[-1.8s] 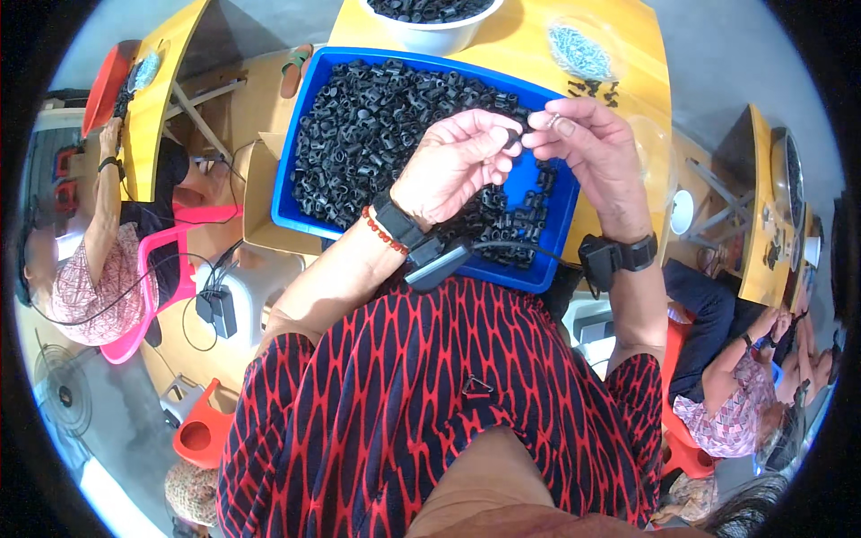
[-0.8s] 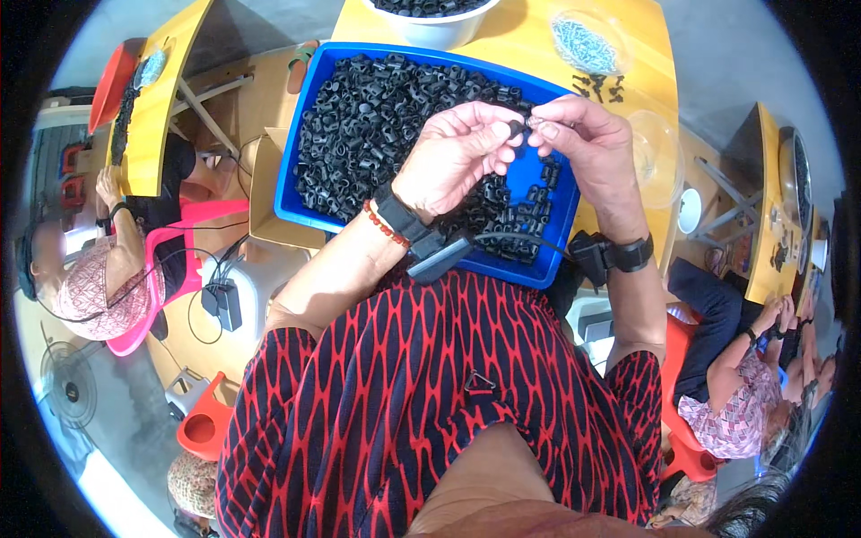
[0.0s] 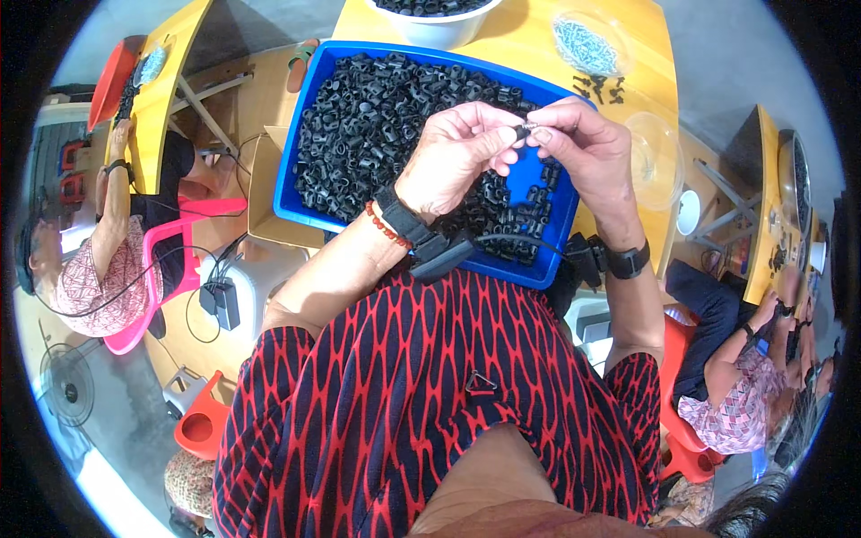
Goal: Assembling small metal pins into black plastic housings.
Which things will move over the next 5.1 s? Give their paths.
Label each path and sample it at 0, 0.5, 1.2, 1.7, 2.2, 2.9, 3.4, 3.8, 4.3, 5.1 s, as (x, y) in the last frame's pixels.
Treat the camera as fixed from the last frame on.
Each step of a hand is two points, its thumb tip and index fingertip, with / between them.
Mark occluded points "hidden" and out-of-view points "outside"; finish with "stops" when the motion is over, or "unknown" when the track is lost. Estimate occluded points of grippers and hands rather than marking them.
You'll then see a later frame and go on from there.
black plastic housing: hidden hidden (521, 132) (520, 132) (511, 126) (522, 138) (522, 139) (520, 138) (527, 147) (501, 149)
right hand: (540, 130)/(535, 119) (542, 131)/(537, 111) (542, 129)/(535, 109) (545, 131)/(535, 113) (533, 140)/(530, 114) (539, 143)/(537, 120) (532, 144)/(531, 131) (537, 148)/(533, 132) (542, 154)/(538, 145) (524, 166)/(510, 147)

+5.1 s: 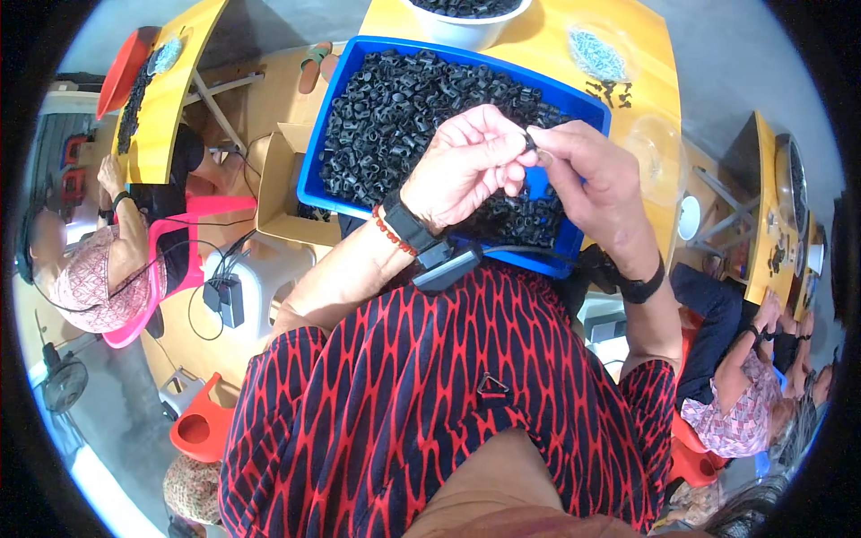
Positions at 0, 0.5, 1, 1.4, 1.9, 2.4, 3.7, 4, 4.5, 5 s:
black plastic housing: (529, 141) (459, 77) (456, 86) (467, 90) (509, 125) (514, 128) (514, 129) (516, 129) (517, 124) (512, 110)
black plastic clip piece: hidden hidden (510, 165) (521, 148) (523, 121) (521, 124) (518, 124) (520, 124) (519, 121) (516, 109)
left hand: (510, 134)/(515, 140) (444, 80)/(464, 63) (439, 87)/(457, 72) (452, 91)/(470, 81) (500, 124)/(510, 116) (507, 131)/(512, 123) (505, 121)/(513, 127) (504, 120)/(514, 126) (509, 127)/(516, 130) (502, 111)/(511, 110)
right hand: (549, 158)/(538, 138) (551, 134)/(548, 121) (517, 166)/(520, 162) (532, 154)/(534, 146) (535, 128)/(535, 124) (532, 133)/(537, 129) (502, 148)/(519, 128) (504, 149)/(523, 129) (516, 146)/(523, 103) (525, 131)/(528, 93)

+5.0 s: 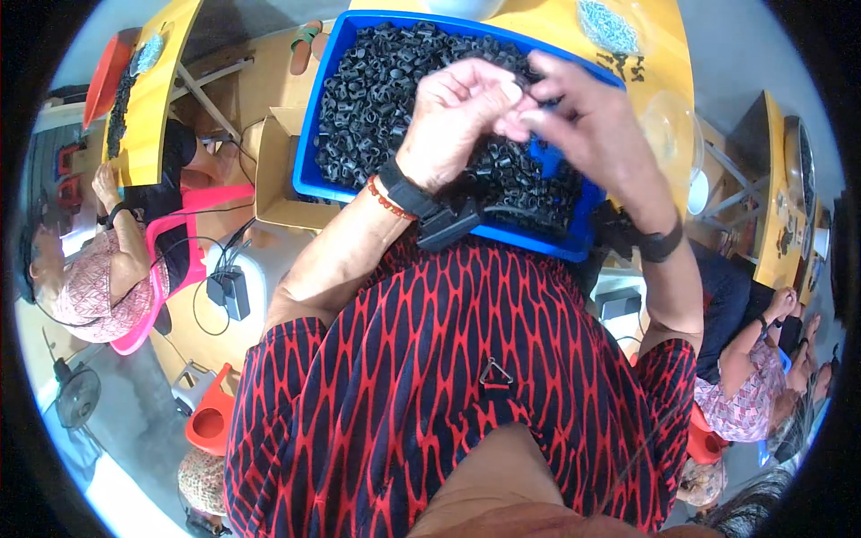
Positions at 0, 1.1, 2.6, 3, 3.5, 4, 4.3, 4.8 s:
black plastic housing: hidden (543, 121) (570, 124) (570, 114) (571, 103) stops
small metal spring pin: hidden hidden hidden (661, 132) (608, 100) (594, 96) (585, 97) (601, 96)
left hand: (508, 87)/(518, 86) (234, 153)/(237, 148) (567, 115)/(571, 116) (564, 109)/(571, 108) (560, 97)/(573, 96) (565, 100)/(573, 92) (565, 101)/(573, 93) (558, 92)/(570, 88)
right hand: (533, 109)/(536, 67) (548, 134)/(555, 127) (658, 144)/(658, 140) (666, 140)/(666, 133) (613, 109)/(608, 84) (606, 102)/(597, 83) (599, 102)/(590, 82) (607, 102)/(600, 82)

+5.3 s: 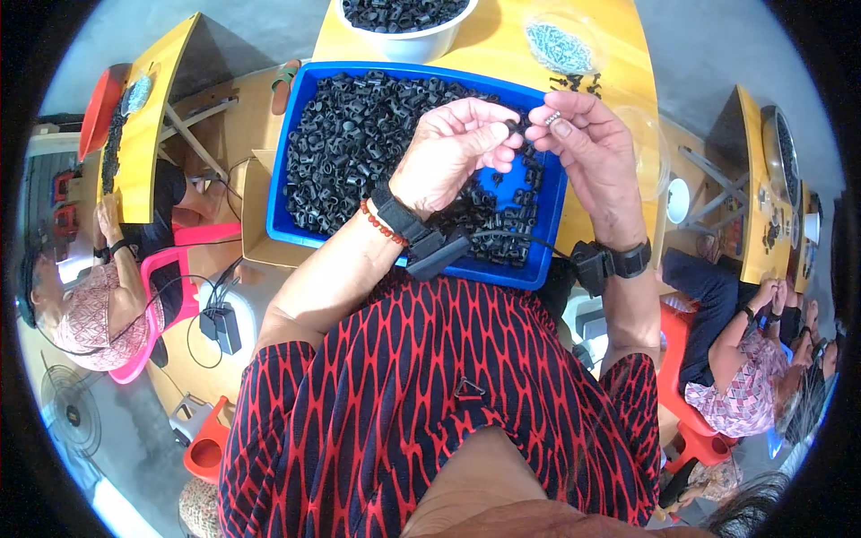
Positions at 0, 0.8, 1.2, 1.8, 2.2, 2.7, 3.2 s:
black plastic housing: (515, 130) (517, 134) (514, 129) (509, 122) (482, 95) (494, 106) (512, 125)
small metal spring pin: (552, 118) (523, 133) (521, 129) hidden hidden hidden hidden
right hand: (561, 122)/(549, 98) (536, 133)/(527, 110) (537, 135)/(526, 106) (527, 132)/(526, 121) (506, 179)/(500, 169) (524, 137)/(528, 121) (529, 125)/(525, 111)

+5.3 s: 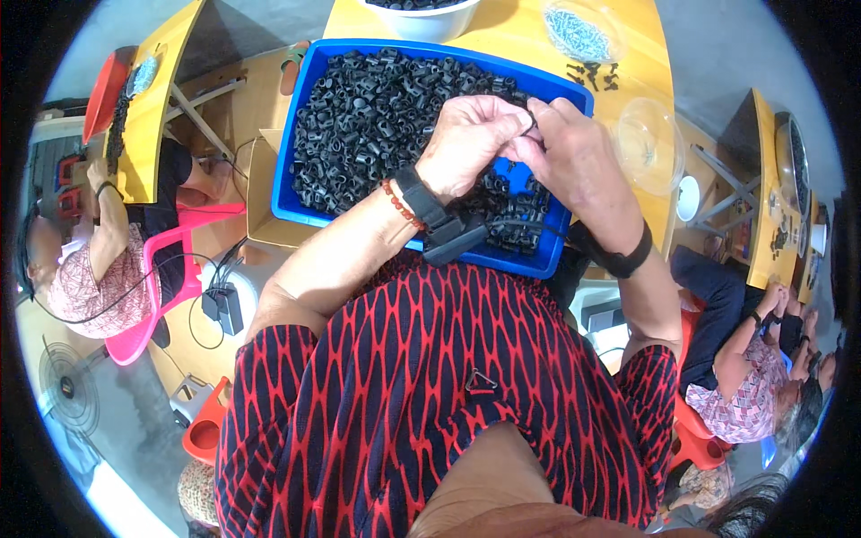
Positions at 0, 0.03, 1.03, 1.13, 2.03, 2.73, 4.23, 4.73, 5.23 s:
black plastic clip piece: (533, 120) (533, 120) (542, 119) (542, 118) (541, 124) (535, 128) (542, 135) (542, 132) (532, 130)
left hand: (524, 118)/(530, 123) (524, 119)/(529, 123) (528, 123)/(538, 118) (527, 124)/(536, 117) (529, 127)/(535, 124) (522, 120)/(529, 123) (538, 150)/(537, 150) (535, 146)/(533, 146) (528, 142)/(525, 142)
right hand: (521, 145)/(535, 113) (521, 146)/(535, 112) (549, 122)/(542, 106) (546, 122)/(541, 108) (558, 147)/(548, 120) (519, 150)/(538, 128) (532, 157)/(549, 143) (528, 152)/(534, 132) (522, 149)/(525, 114)

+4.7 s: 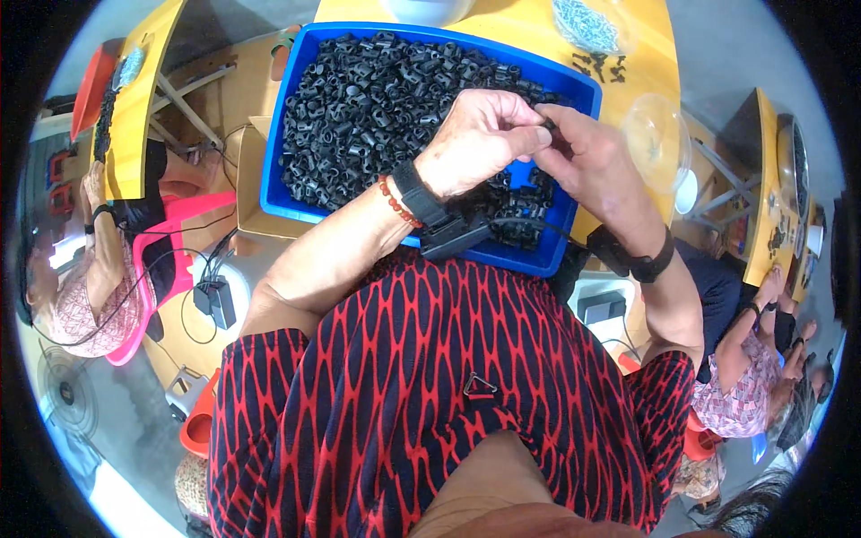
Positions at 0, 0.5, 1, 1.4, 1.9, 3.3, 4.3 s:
black plastic housing: (548, 126) (538, 123) (541, 101) (527, 88) hidden hidden hidden
black plastic clip piece: (550, 124) (540, 121) (544, 100) (531, 86) hidden hidden hidden
left hand: (543, 138)/(541, 138) (535, 133)/(532, 133) (537, 108)/(538, 106) (514, 88)/(523, 89) (406, 75)/(422, 40) (179, 190)/(191, 178) (523, 145)/(521, 134)
right hand: (536, 145)/(543, 123) (529, 141)/(534, 104) (531, 119)/(536, 82) (539, 125)/(549, 83) (526, 155)/(522, 147) (559, 161)/(552, 157) (544, 154)/(546, 143)

